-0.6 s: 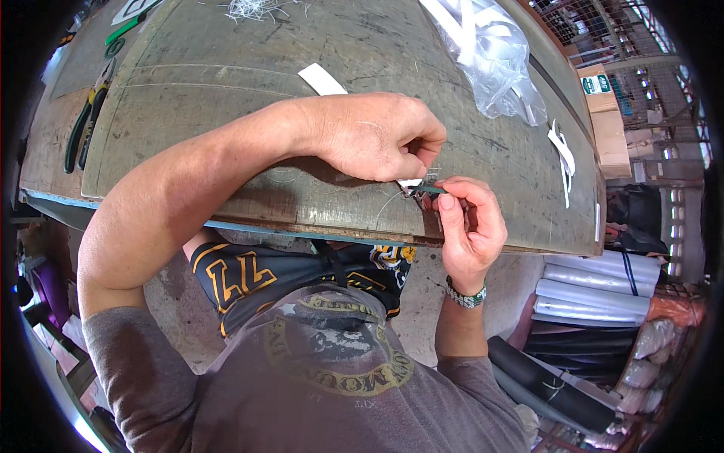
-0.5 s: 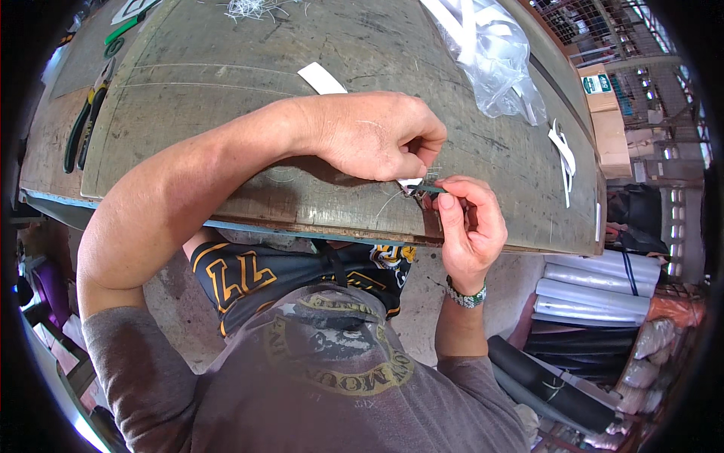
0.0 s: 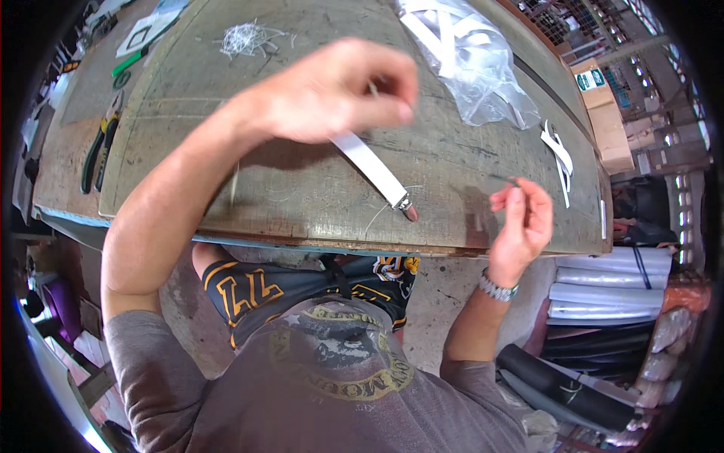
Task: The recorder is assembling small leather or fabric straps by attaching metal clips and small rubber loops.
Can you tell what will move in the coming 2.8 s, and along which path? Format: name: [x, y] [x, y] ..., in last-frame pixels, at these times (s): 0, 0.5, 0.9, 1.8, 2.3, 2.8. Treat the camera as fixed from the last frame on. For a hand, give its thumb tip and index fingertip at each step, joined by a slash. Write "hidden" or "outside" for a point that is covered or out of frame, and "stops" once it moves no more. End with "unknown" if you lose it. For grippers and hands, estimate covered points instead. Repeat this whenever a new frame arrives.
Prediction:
white strap with metal clip: [364, 161] [364, 161] [364, 161] [350, 159] [328, 150] [324, 144]
small dark green thread snips: [511, 182] [522, 183] [522, 180] [523, 181] [506, 180] [414, 171]
left hand: [396, 115]/[392, 111] [254, 9]/[246, 7] [262, 17]/[258, 7] [351, 181]/[355, 156] [384, 161]/[375, 160] [386, 154]/[379, 154]
right hand: [514, 191]/[518, 182] [529, 194]/[531, 187] [529, 193]/[531, 186] [532, 191]/[532, 184] [514, 189]/[515, 181] [428, 178]/[428, 167]

